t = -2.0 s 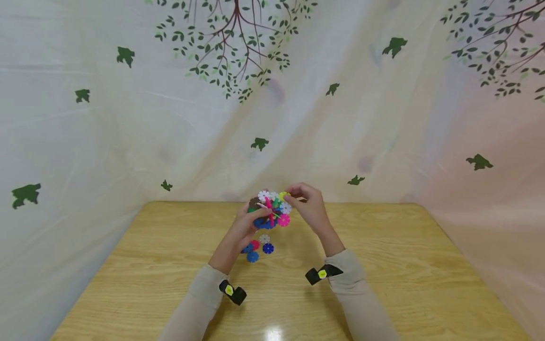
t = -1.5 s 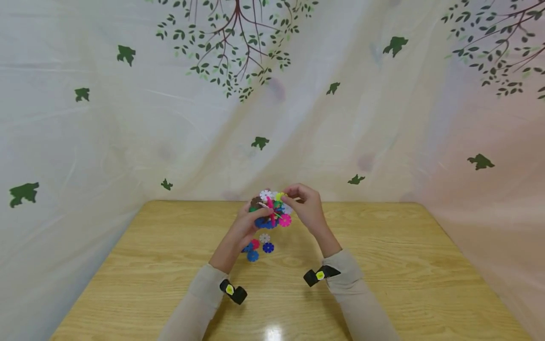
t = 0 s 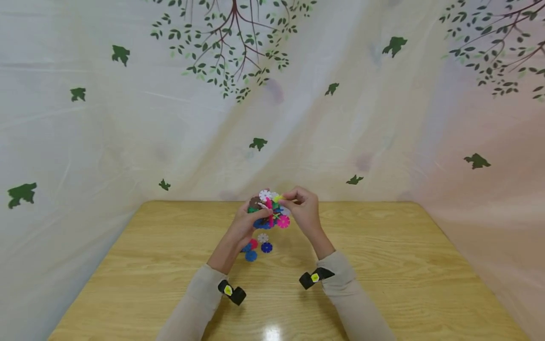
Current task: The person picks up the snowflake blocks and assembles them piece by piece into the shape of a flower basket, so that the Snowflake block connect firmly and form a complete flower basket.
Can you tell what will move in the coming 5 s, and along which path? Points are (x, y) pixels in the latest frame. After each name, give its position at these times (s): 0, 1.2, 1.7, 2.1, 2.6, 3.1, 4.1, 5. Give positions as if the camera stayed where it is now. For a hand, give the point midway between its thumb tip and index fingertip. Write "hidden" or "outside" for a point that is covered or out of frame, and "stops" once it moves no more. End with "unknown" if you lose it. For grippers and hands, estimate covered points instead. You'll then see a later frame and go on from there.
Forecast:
yellow snowflake block: (278, 199) (281, 194) (280, 194) (279, 196) (279, 196) (280, 198) (282, 202) (286, 210)
dark blue snowflake block: (267, 247) (267, 247) (267, 247) (267, 247) (267, 247) (266, 247) (289, 217) (283, 197)
right hand: (282, 199) (284, 195) (283, 196) (291, 190) (274, 231) (267, 248) (289, 214) (286, 194)

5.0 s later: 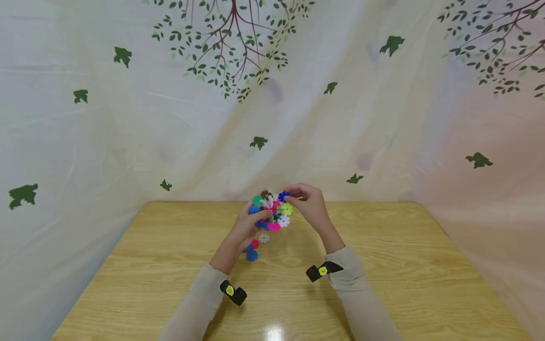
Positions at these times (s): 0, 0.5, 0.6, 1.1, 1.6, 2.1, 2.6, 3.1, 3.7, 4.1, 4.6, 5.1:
multicolored snowflake block basket: (270, 211) (270, 211) (270, 211) (270, 211) (269, 210) (270, 203) (264, 201) (262, 202) stops
yellow snowflake block: (286, 209) (287, 210) (287, 210) (286, 210) (286, 209) (285, 206) (278, 207) (276, 210) stops
left hand: (270, 202) (271, 201) (271, 201) (271, 200) (270, 198) (267, 194) (263, 193) (259, 191) stops
right hand: (286, 194) (284, 195) (284, 195) (283, 195) (282, 195) (287, 190) (283, 193) (280, 194) (279, 197) (277, 228) (263, 238) (271, 240)

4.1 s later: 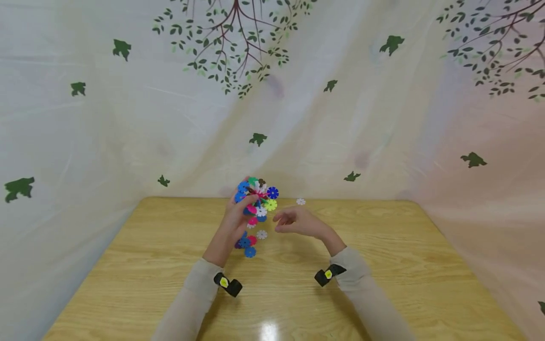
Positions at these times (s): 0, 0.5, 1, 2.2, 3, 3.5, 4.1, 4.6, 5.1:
multicolored snowflake block basket: (256, 198) (256, 198) (259, 200) (266, 205) (268, 206) (261, 203) stops
yellow snowflake block: (270, 205) (270, 206) (271, 207) (277, 215) (280, 216) (273, 212) stops
dark blue snowflake block: (272, 192) (273, 194) (274, 195) (281, 204) (284, 206) (277, 201) stops
white snowflake block: (261, 234) (261, 234) (270, 238) (280, 193) (278, 195) stops
left hand: (254, 186) (255, 187) (256, 188) (264, 195) (267, 195) (260, 192) stops
right hand: (276, 225) (262, 235) (270, 237) (281, 189) (281, 191) (294, 184) (303, 202) (302, 203) (304, 211)

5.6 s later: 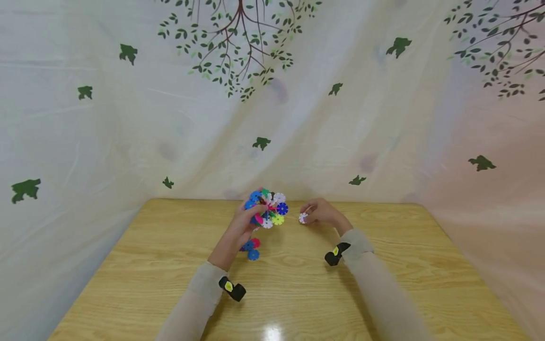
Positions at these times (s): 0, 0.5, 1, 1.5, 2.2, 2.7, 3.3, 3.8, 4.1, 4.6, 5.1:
multicolored snowflake block basket: (267, 208) (273, 214) (274, 216) (274, 216) (274, 215) (274, 215) (274, 215) (273, 205) (269, 204) (263, 202) (258, 199)
yellow snowflake block: (278, 219) (282, 226) (283, 230) (283, 229) (283, 228) (284, 228) (283, 228) (277, 219) (272, 218) (264, 214) (258, 212)
dark blue snowflake block: (282, 208) (288, 216) (290, 220) (290, 220) (290, 220) (290, 219) (290, 219) (287, 213) (282, 213) (274, 211) (268, 208)
white snowflake block: (279, 198) (286, 205) (288, 209) (288, 210) (288, 210) (286, 210) (287, 209) (289, 205) (286, 204) (279, 202) (273, 200)
white snowflake block: (303, 218) (293, 195) (283, 199) (283, 200) (280, 200) (278, 200) (280, 199) (287, 193) (285, 194) (277, 191) (272, 188)
left hand: (266, 198) (273, 203) (276, 206) (276, 206) (277, 206) (277, 206) (275, 205) (273, 202) (271, 200) (261, 197) (256, 195)
right hand: (304, 217) (294, 192) (285, 195) (284, 196) (282, 197) (280, 199) (282, 197) (290, 191) (287, 191) (283, 192) (268, 236)

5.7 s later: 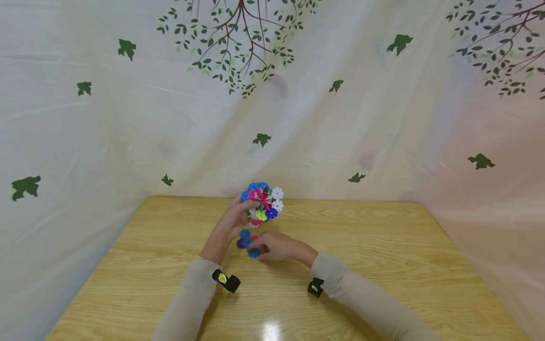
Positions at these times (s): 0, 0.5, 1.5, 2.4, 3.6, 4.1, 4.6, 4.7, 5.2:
multicolored snowflake block basket: (262, 202) (265, 205) (270, 214) (271, 213) (274, 214) (275, 214) (274, 213) (275, 212) (273, 205)
yellow snowflake block: (261, 215) (261, 219) (263, 228) (265, 227) (270, 228) (271, 228) (271, 228) (271, 226) (265, 216)
dark blue snowflake block: (272, 213) (272, 218) (274, 229) (276, 227) (281, 228) (282, 228) (282, 228) (282, 225) (275, 219)
white snowflake block: (278, 205) (279, 210) (283, 222) (285, 222) (288, 220) (289, 221) (288, 220) (289, 219) (285, 217)
white snowflake block: (277, 193) (280, 199) (285, 211) stops
blue snowflake block: (254, 252) (274, 261) (285, 199) (279, 199) (281, 199) (282, 199) (281, 198) (282, 197) (285, 194)
left hand: (261, 197) (262, 199) (269, 209) (271, 212) (273, 215) (275, 213) (275, 214) (274, 212) (270, 197)
right hand: (254, 255) (274, 261) (287, 196) (282, 197) (287, 199) (287, 199) (287, 199) (286, 198) (290, 194)

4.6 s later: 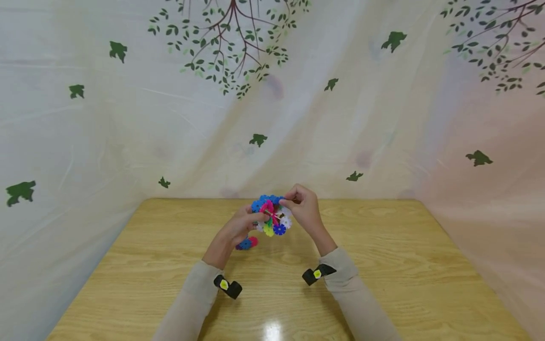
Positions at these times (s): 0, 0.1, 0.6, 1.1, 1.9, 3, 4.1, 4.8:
multicolored snowflake block basket: (272, 215) (272, 214) (270, 207) (262, 205) (252, 199) (262, 207) (271, 215) (272, 216)
yellow snowflake block: (268, 230) (269, 228) (263, 218) (252, 216) (241, 209) (250, 216) (258, 224) (260, 226)
dark blue snowflake block: (279, 229) (280, 227) (273, 220) (262, 219) (250, 213) (258, 222) (266, 229) (268, 231)
white snowflake block: (286, 222) (286, 220) (282, 218) (272, 217) (261, 210) (268, 221) (276, 230) (278, 231)
white snowflake block: (286, 213) (286, 211) (285, 210) (278, 209) (267, 200) (277, 212) (285, 222) (287, 224)
blue snowflake block: (278, 200) (279, 199) (282, 195) (276, 196) (263, 188) (275, 200) (286, 211) (287, 212)
blue snowflake block: (246, 243) (246, 243) (246, 243) (246, 243) (246, 243) (285, 212) (280, 201) (281, 203)
left hand: (272, 215) (271, 213) (267, 198) (261, 200) (249, 193) (261, 203) (270, 209) (273, 211)
right hand: (284, 201) (284, 199) (287, 195) (278, 197) (253, 245) (281, 214) (282, 200) (283, 202)

